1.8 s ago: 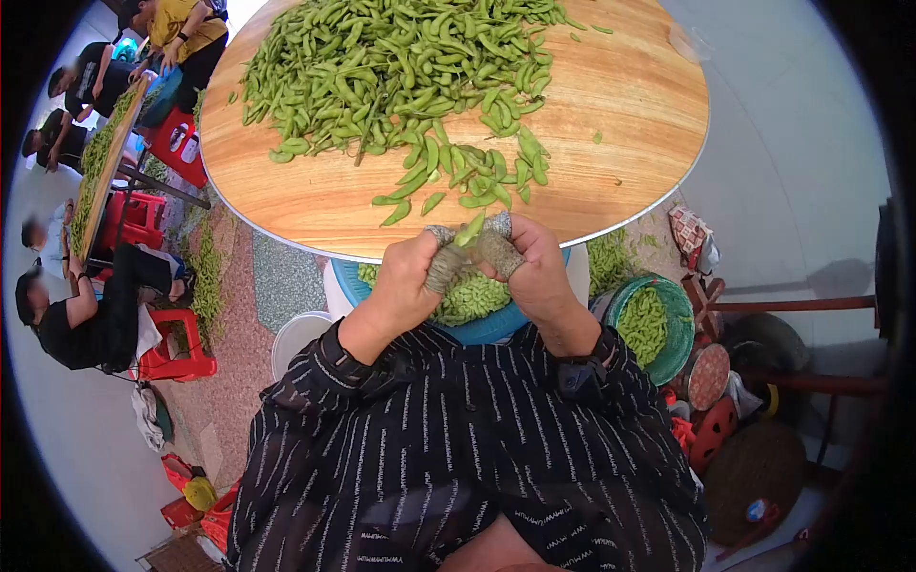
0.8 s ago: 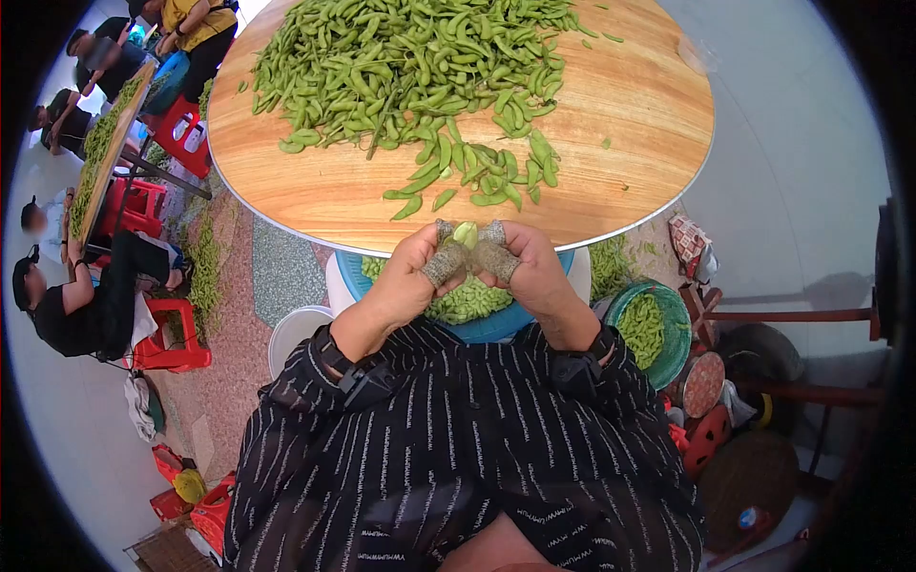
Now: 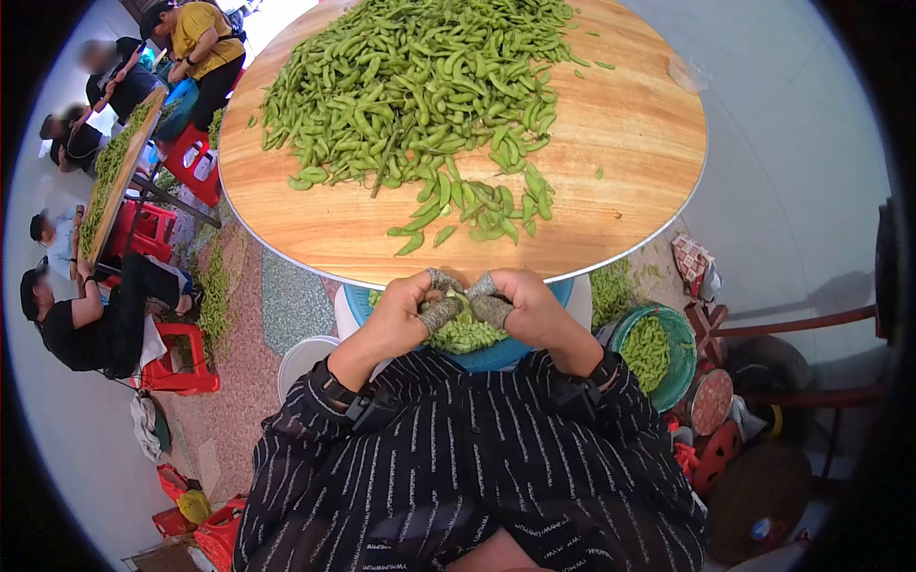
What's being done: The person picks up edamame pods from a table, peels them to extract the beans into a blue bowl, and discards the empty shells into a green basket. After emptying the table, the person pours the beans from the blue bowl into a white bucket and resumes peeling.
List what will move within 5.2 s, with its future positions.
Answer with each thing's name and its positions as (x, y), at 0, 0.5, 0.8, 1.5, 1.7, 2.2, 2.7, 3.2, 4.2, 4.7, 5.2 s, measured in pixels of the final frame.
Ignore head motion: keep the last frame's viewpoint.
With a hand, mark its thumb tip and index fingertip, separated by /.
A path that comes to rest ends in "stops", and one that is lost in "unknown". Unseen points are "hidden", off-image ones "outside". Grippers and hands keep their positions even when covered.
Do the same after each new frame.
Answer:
green edamame pod: (461, 295) (579, 318) hidden hidden hidden hidden hidden hidden hidden hidden hidden
green edamame pod: hidden hidden hidden hidden (495, 212) (487, 258) (489, 258) (476, 276) hidden hidden hidden
left hand: (455, 309)/(461, 290) (454, 328)/(466, 313) (561, 234)/(546, 219) (491, 226)/(492, 216) (490, 220)/(488, 215) (474, 267)/(482, 256) (482, 277)/(479, 268) (469, 278)/(466, 268) (439, 222)/(439, 212) (435, 203)/(434, 194) (437, 202)/(437, 193)
right hand: (477, 308)/(477, 303) (591, 325)/(586, 314) (651, 329)/(652, 325) (546, 255)/(536, 239) (535, 260)/(524, 246) (502, 277)/(491, 272) (498, 273)/(492, 266) (487, 290)/(481, 284) (648, 340)/(653, 327) (629, 328)/(632, 320) (621, 338)/(618, 324)

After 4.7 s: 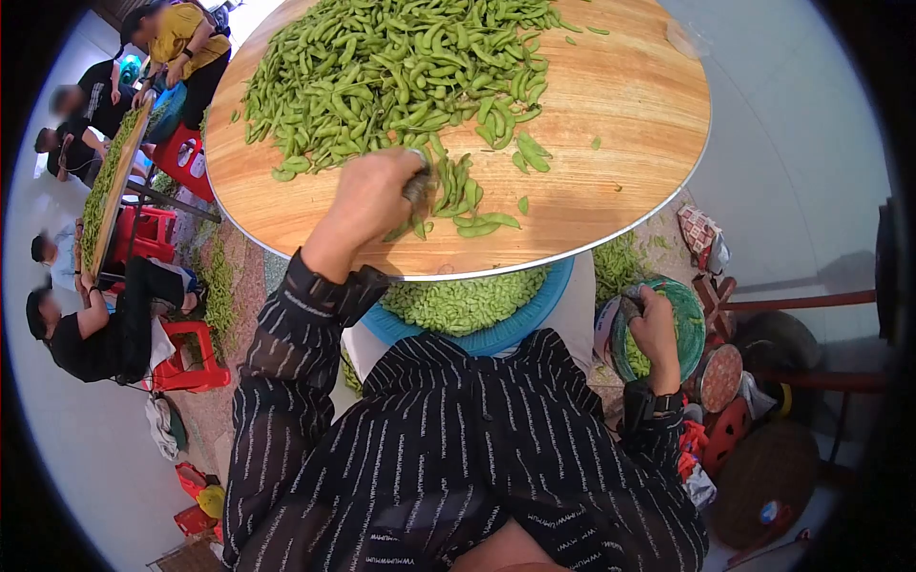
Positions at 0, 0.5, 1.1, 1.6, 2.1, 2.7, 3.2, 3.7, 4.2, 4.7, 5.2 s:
green edamame pod: hidden hidden hidden (495, 178) (483, 234) (478, 244) (470, 256) (472, 255) (449, 250) (460, 259) (469, 282)
left hand: (417, 186)/(415, 176) (420, 183)/(420, 173) (495, 232)/(484, 216) (487, 184)/(483, 188) (469, 239)/(472, 233) (467, 257)/(453, 247) (440, 228)/(469, 252) (468, 260)/(467, 261) (445, 266)/(450, 249) (454, 277)/(458, 262) (450, 304)/(464, 287)
right hand: (634, 309)/(637, 300) (625, 319)/(621, 304) (606, 304)/(603, 293) (555, 259)/(544, 235) (500, 256)/(490, 251) (497, 246)/(490, 243) (488, 258)/(475, 247) (480, 276)/(473, 266) (464, 278)/(459, 264) (480, 272)/(473, 270) (483, 298)/(480, 289)

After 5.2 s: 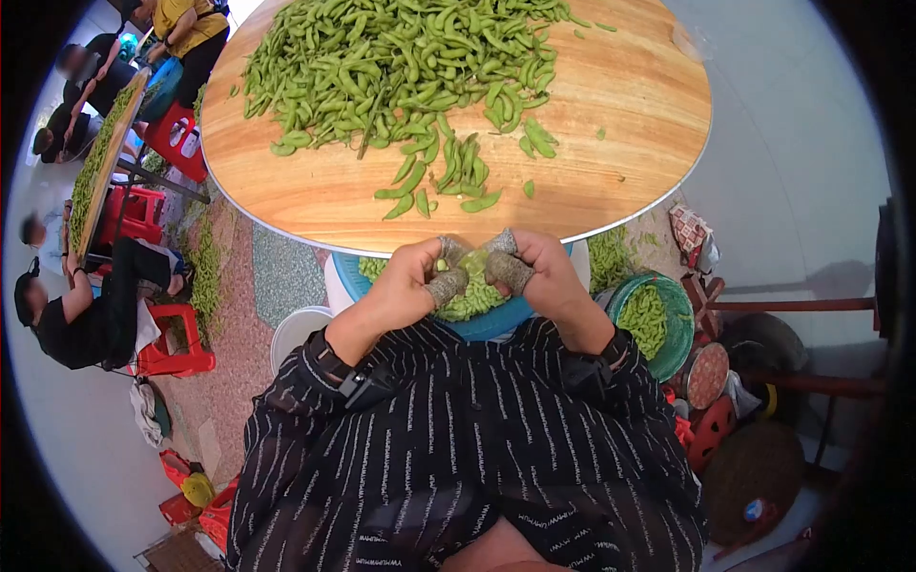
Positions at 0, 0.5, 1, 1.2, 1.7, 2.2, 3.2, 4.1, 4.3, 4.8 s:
green edamame pod: (475, 262) (478, 275) (477, 268) (492, 271) hidden hidden hidden hidden hidden hidden
green edamame pod: (481, 203) (481, 203) (481, 203) (481, 203) (481, 203) (489, 218) (481, 247) stops
left hand: (454, 284)/(469, 267) (460, 290)/(471, 279) (454, 283)/(457, 272) (445, 285)/(452, 275) (463, 233)/(461, 218) (467, 234)/(464, 221) (456, 271)/(464, 253) (483, 258)/(474, 245) (472, 265)/(466, 244) (462, 262)/(458, 248)
right hand: (490, 278)/(486, 269) (494, 275)/(493, 282) (500, 268)/(499, 277) (509, 268)/(505, 275) (644, 300)/(647, 296) (519, 244)/(507, 240) (492, 259)/(483, 254) (503, 250)/(491, 249) (495, 255)/(485, 251) (488, 247)/(482, 251)

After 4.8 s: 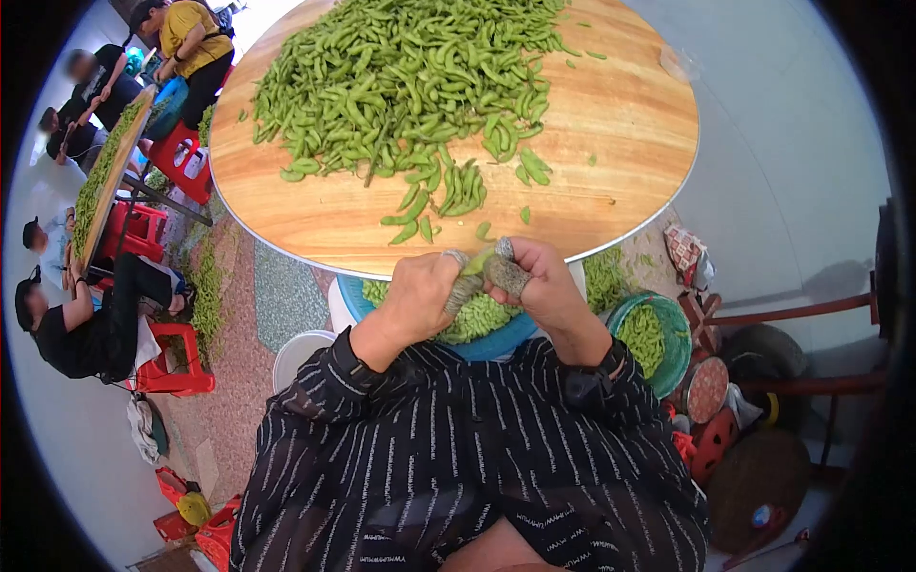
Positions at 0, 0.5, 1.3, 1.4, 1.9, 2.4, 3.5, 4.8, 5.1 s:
green edamame pod: (478, 263) (476, 265) (466, 282) (467, 286) hidden hidden hidden hidden hidden
green edamame pod: hidden hidden hidden hidden hidden hidden (479, 209) (456, 272) (538, 291)
left hand: (463, 283)/(461, 270) (449, 244)/(480, 275) (453, 292)/(463, 277) (455, 298)/(467, 277) (454, 275)/(470, 252) (482, 128)/(481, 124) (461, 216)/(463, 208) (452, 277)/(451, 279) (451, 313)/(462, 300)
right hand: (488, 268)/(483, 271) (493, 268)/(478, 262) (475, 289)/(475, 287) (476, 293)/(476, 294) (658, 325)/(662, 314) (634, 327)/(633, 316) (489, 238)/(479, 225) (476, 285)/(473, 273) (549, 300)/(548, 289)

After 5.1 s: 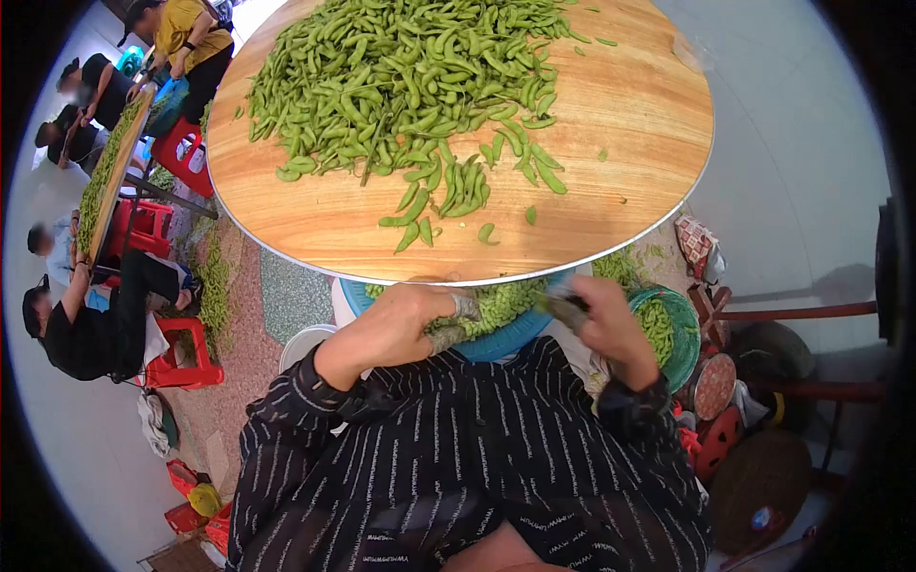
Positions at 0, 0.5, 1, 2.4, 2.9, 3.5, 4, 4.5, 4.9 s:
green edamame pod: hidden hidden hidden hidden (480, 248) (487, 258) (494, 266) (493, 259) (484, 270)
left hand: (451, 324)/(461, 310) (462, 209)/(451, 206) (474, 198)/(464, 198) (467, 283)/(481, 259) (464, 286)/(465, 262) (468, 298)/(472, 263) (480, 292)/(476, 268) (478, 262)/(487, 274) (472, 265)/(473, 273)
right hand: (554, 310)/(553, 298) (642, 313)/(643, 309) (523, 265)/(514, 243) (515, 286)/(509, 272) (509, 269)/(497, 258) (497, 275)/(487, 265) (506, 279)/(498, 274) (506, 271)/(496, 271) (491, 285)/(483, 284)

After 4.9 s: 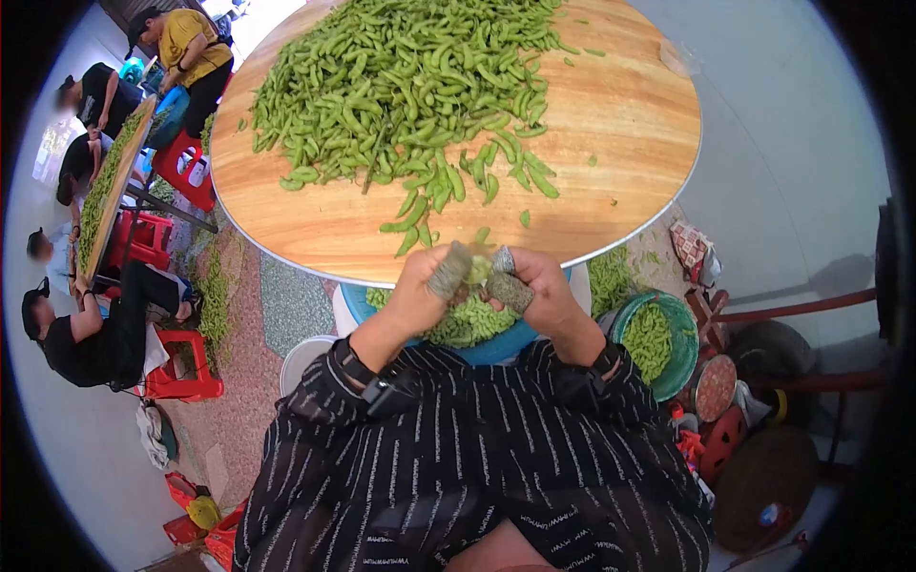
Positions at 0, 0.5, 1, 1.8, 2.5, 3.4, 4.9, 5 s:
green edamame pod: (481, 267) (476, 258) (456, 267) (463, 275) (471, 271) hidden hidden hidden
left hand: (470, 261)/(471, 271) (468, 272)/(474, 268) (455, 284)/(459, 262) (449, 282)/(454, 261) (465, 284)/(463, 268) (460, 290)/(472, 279) (461, 251)/(463, 247) (461, 251)/(465, 248)
right hand: (488, 281)/(480, 281) (493, 273)/(480, 266) (487, 293)/(473, 270) (487, 283)/(479, 269) (485, 278)/(475, 271) (635, 313)/(639, 300) (486, 256)/(478, 250) (489, 253)/(480, 248)

